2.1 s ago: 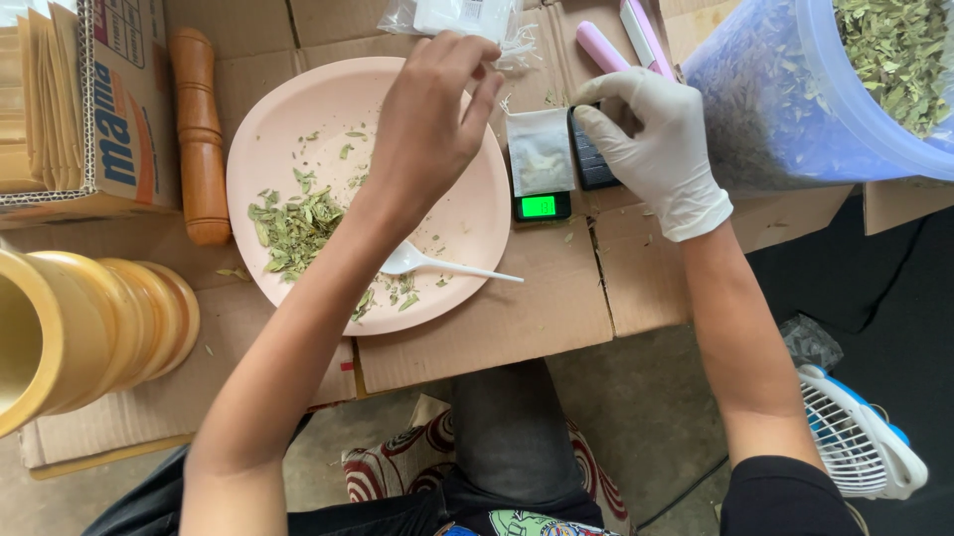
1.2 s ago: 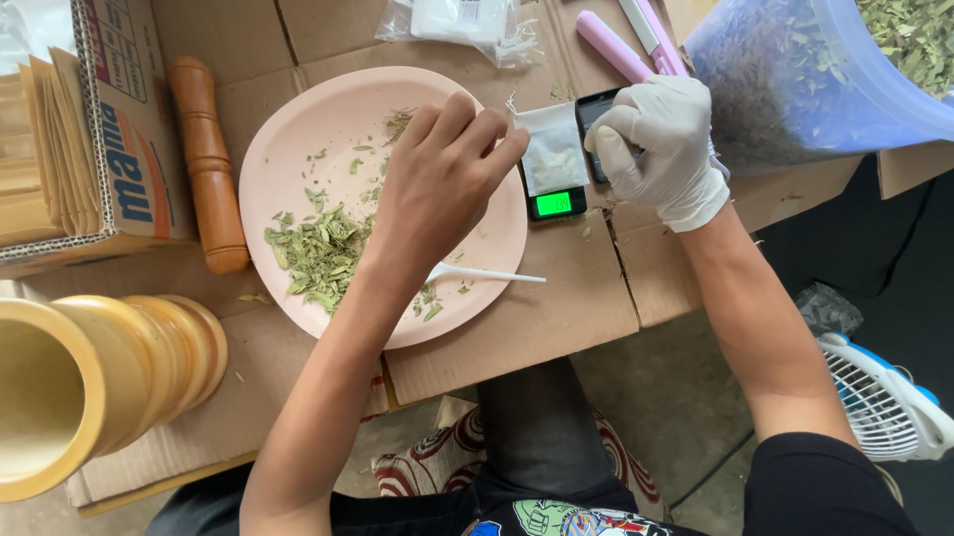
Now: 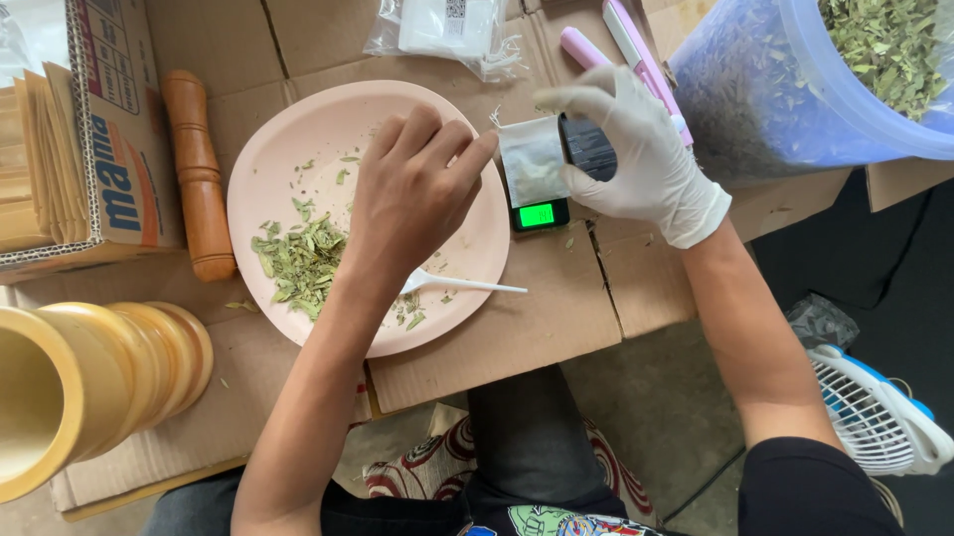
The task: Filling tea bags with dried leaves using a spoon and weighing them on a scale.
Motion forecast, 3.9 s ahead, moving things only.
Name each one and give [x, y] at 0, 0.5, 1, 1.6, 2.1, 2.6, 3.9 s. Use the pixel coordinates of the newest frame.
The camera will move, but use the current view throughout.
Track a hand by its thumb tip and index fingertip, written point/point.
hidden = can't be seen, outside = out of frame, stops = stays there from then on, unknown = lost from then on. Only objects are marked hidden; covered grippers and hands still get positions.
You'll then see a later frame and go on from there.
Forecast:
filled white tea bag: [534, 162] [534, 162] [534, 162] [528, 161] [541, 150] [385, 173] [342, 319]
left hand: [453, 136]/[477, 146] [463, 132]/[476, 140] [463, 143]/[472, 145] [507, 141]/[477, 128] [521, 118]/[505, 129] [343, 170]/[323, 193] [292, 344]/[264, 289]
right hand: [574, 160]/[539, 100] [566, 194]/[539, 92] [569, 199]/[531, 104] [548, 152]/[525, 92] [551, 129]/[539, 104] [397, 139]/[410, 115] [396, 355]/[389, 282]

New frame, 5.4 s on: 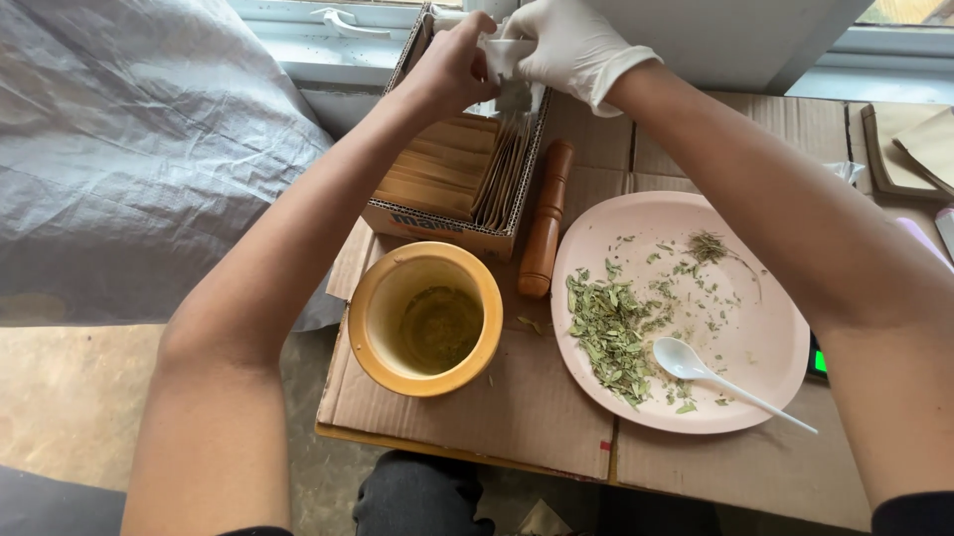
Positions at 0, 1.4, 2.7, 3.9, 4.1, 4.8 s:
filled white tea bag: [510, 71] [491, 91] hidden [505, 88] stops
clear plastic packet of tea bags: [844, 174] [844, 174] [844, 174] [815, 193] [807, 192] [805, 194]
left hand: [498, 94]/[492, 37] [483, 119]/[475, 81] [904, 196]/[931, 155] [796, 214]/[812, 185] [796, 214]/[814, 179] [772, 202]/[804, 185]
right hand: [519, 69]/[504, 64] [505, 123]/[516, 104] unknown

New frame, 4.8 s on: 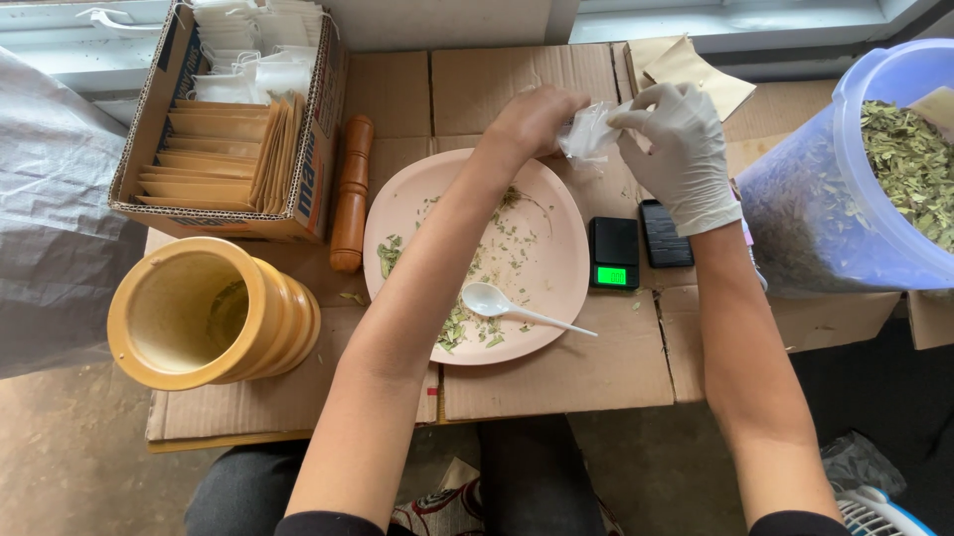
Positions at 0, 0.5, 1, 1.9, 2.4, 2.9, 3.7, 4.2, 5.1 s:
empty white tea bag: [595, 125] [594, 131] [442, 152] [441, 141] [437, 165] [440, 182] [440, 195] [413, 181] [452, 195]
clear plastic packet of tea bags: [578, 137] [537, 128] stops
left hand: [553, 148]/[572, 128] [576, 167]/[580, 89] [420, 165]/[387, 142] [456, 186]/[459, 175] [459, 194]/[463, 193] [454, 213]/[438, 175] [466, 214]/[465, 168] [445, 205]/[431, 147] [451, 231]/[442, 161]
right hand: [618, 122]/[615, 119] [614, 119]/[616, 111] [476, 161]/[476, 158] [460, 190]/[466, 165] [462, 194]/[466, 176] [457, 212]/[449, 197] [476, 197]/[477, 193] [457, 219]/[450, 208] [464, 205]/[468, 200]

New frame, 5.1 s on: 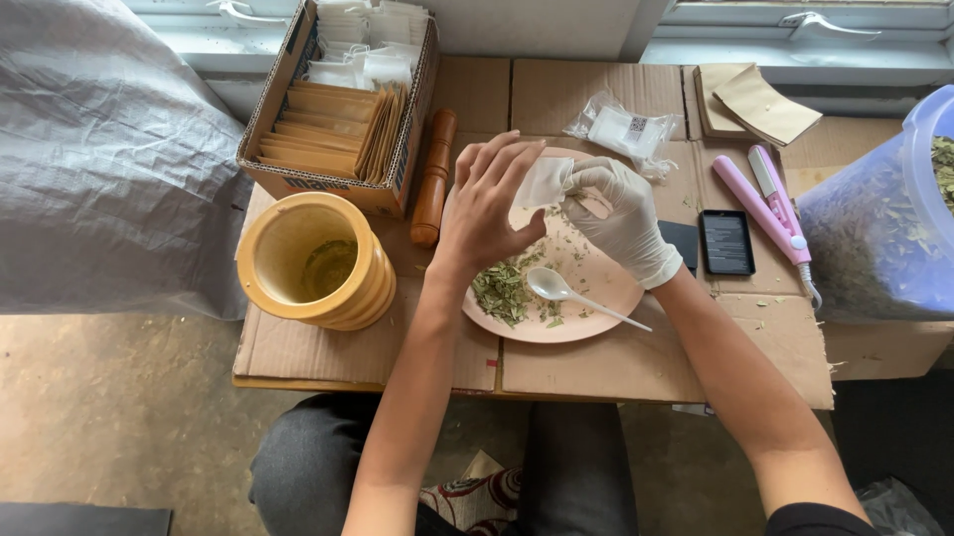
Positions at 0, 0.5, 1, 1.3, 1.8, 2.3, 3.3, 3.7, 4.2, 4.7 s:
left hand: [539, 215]/[546, 148] [550, 215]/[547, 157] [554, 205]/[562, 158] [552, 207]/[560, 158] [546, 203]/[549, 152] [543, 210]/[548, 158] [535, 211]/[541, 172] stops
right hand: [553, 192]/[560, 187] [554, 195]/[569, 193] [565, 184]/[570, 185] [584, 162]/[576, 173] [566, 183]/[575, 179] [553, 193]/[559, 181] [546, 189]/[561, 174] [551, 189]/[565, 177] [537, 203]/[544, 184] [557, 188]/[548, 190]

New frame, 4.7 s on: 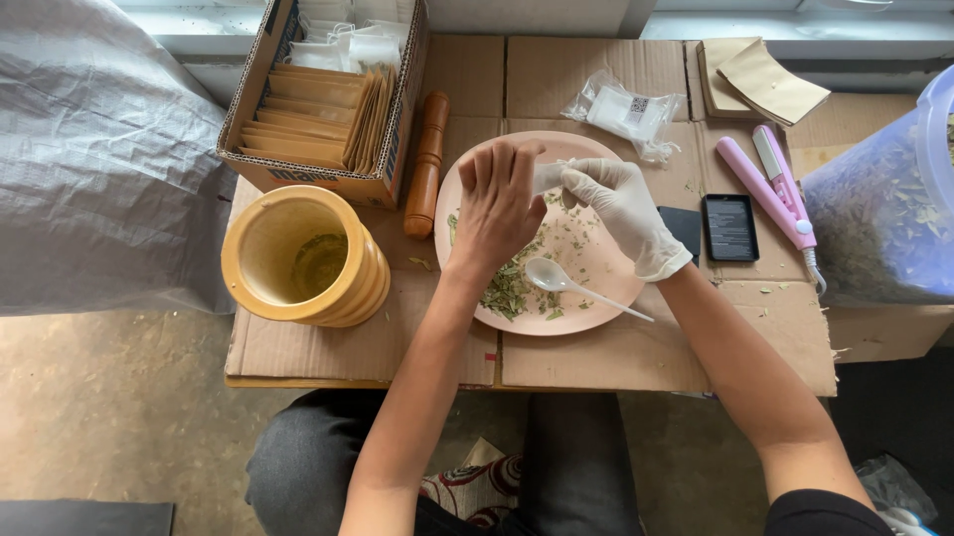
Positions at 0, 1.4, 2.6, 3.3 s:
left hand: [534, 202]/[537, 150] [548, 176]/[551, 174] [556, 211]/[557, 171] [548, 193]/[550, 177]
right hand: [556, 174]/[547, 176] [564, 172]/[572, 207] [575, 152]/[548, 179] [569, 176]/[567, 169]

